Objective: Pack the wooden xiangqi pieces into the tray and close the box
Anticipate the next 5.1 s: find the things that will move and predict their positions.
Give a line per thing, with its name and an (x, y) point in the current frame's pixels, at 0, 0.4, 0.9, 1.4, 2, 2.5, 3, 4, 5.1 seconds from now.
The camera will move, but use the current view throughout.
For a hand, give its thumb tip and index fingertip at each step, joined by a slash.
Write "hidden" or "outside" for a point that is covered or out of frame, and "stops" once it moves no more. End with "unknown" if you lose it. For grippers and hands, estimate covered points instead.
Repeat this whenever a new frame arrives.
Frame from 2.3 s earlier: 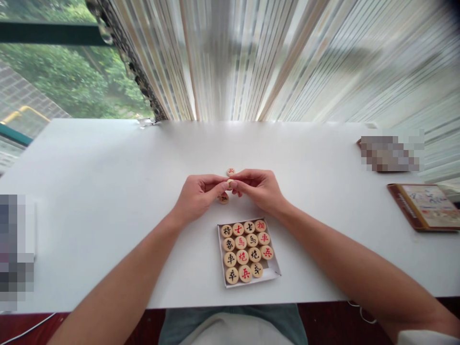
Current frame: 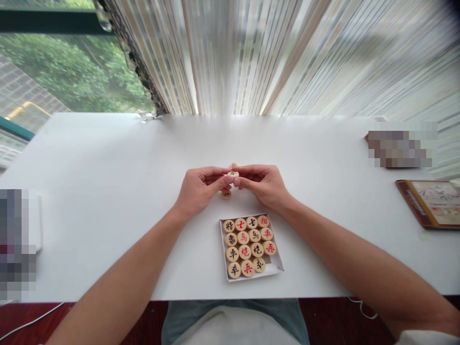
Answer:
round wooden xiangqi piece with black character: (234, 175) (234, 174) (236, 180) (236, 182) (237, 181) (243, 185) (269, 241) (261, 266) (260, 266)
left hand: (239, 181)/(235, 173) (238, 179)/(235, 175) (241, 188)/(239, 173) (242, 192)/(238, 176) (241, 189)/(238, 175) (246, 192)/(241, 184) (263, 247)/(272, 250) (210, 240)/(219, 241) (207, 223)/(213, 220)
right hand: (232, 183)/(231, 171) (235, 179)/(232, 176) (230, 188)/(234, 183) (237, 179)/(239, 186) (234, 185)/(236, 185) (243, 192)/(239, 189) (272, 262)/(263, 243) (267, 271)/(266, 270) (267, 239)/(268, 244)

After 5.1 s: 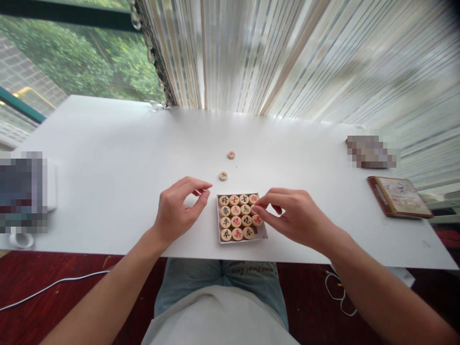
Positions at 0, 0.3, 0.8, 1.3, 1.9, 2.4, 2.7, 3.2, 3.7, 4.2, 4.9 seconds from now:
round wooden xiangqi piece with black character: (223, 176) (223, 176) (223, 176) (223, 176) (224, 172) (219, 152) (221, 153) (227, 151) (230, 151) (228, 149) (228, 147)
left hand: (207, 191)/(211, 189) (211, 159)/(212, 158) (219, 153)/(221, 153) (220, 158)/(223, 159) (225, 175)/(225, 173) (227, 157)/(217, 154) (232, 158)/(217, 157) (232, 151)/(227, 152) (234, 156)/(232, 149) (233, 156)/(228, 149) (231, 153)/(226, 146)
right hand: (255, 207)/(256, 213) (255, 163)/(257, 170) (241, 148)/(239, 150) (239, 152)/(236, 151) (239, 151)/(237, 149) (226, 148)/(225, 153) (222, 157)/(223, 154) (225, 152)/(226, 152) (226, 153)/(227, 153) (225, 159)/(225, 151) (226, 158)/(226, 146)

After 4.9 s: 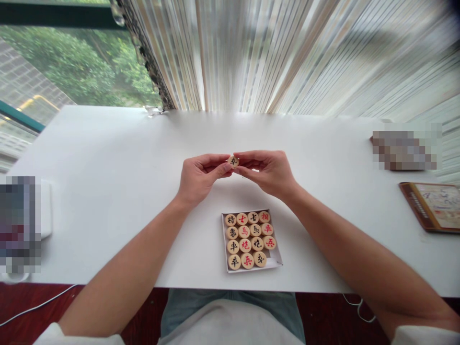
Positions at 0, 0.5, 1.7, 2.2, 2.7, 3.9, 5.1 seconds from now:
round wooden xiangqi piece with black character: (233, 161) (234, 160) (237, 169) (238, 169) (238, 170) (290, 249) (273, 256)
left hand: (236, 168)/(231, 157) (234, 164)/(232, 159) (244, 180)/(239, 166) (245, 181)/(241, 165) (241, 176)/(236, 169) (255, 195)/(257, 186) (253, 196)/(256, 189)
right hand: (232, 174)/(230, 158) (232, 169)/(230, 168) (235, 173)/(242, 182) (238, 176)/(242, 181) (238, 181)/(236, 171) (287, 259)/(291, 249) (282, 270)/(280, 262)

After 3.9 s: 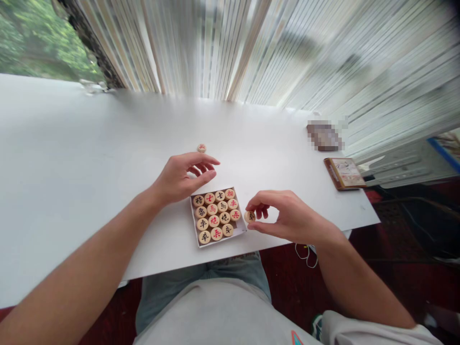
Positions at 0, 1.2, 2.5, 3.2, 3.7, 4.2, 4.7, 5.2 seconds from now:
round wooden xiangqi piece with black character: (249, 217) (237, 227) stops
left hand: (217, 174)/(219, 167) (216, 177)/(218, 171) (214, 174)/(216, 169) (181, 147)/(183, 148) (183, 149)/(186, 151) (199, 149)/(200, 160) (200, 148)/(204, 151) (201, 152)/(200, 143)
right hand: (247, 225)/(249, 217) (244, 236)/(242, 231) (249, 233)/(237, 229) (203, 152)/(199, 137) (203, 156)/(205, 153) (190, 160)/(201, 156) (192, 151)/(202, 154) (195, 149)/(197, 144)

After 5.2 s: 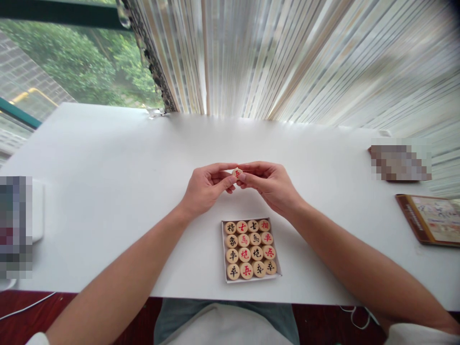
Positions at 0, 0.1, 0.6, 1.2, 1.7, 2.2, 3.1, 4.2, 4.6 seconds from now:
round wooden xiangqi piece with red character: (239, 174) (238, 175) (241, 180) (238, 176) (239, 171) (236, 173) (240, 181) (243, 178) (257, 203)
left hand: (243, 179)/(241, 167) (243, 181)/(241, 168) (245, 188)/(247, 172) (244, 186)/(240, 170) (241, 180)/(238, 166) (241, 179)/(237, 168) (244, 189)/(243, 176) (244, 186)/(243, 176) (254, 203)/(257, 200)
right hand: (237, 176)/(238, 169) (237, 179)/(239, 171) (236, 182)/(243, 179) (239, 178)/(240, 176) (237, 185)/(239, 166) (237, 181)/(234, 170) (235, 188)/(239, 186) (242, 189)/(240, 186) (256, 213)/(248, 202)

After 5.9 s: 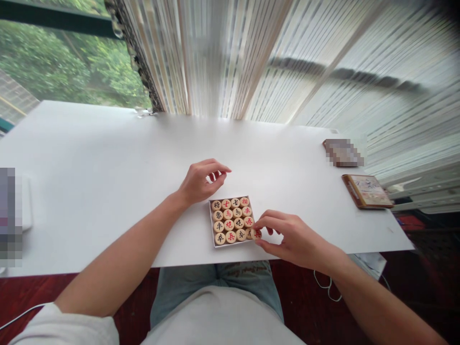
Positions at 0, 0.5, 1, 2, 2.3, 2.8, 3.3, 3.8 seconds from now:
white square tray of xiangqi pieces: (233, 221) (233, 221) (233, 221) (233, 221) (233, 221) (233, 221) (234, 206) (233, 199)
left hand: (225, 175)/(231, 174) (225, 176)/(232, 174) (224, 176)/(231, 175) (228, 170)/(227, 159) (218, 250)/(210, 188) (216, 246)/(212, 196) (220, 231)/(215, 184) (215, 220)/(214, 183)
right hand: (259, 239)/(255, 236) (256, 238)/(253, 234) (254, 235)/(253, 235) (260, 234)/(258, 204) (254, 247)/(249, 193) (252, 239)/(244, 196) (248, 222)/(244, 184) (248, 220)/(242, 178)

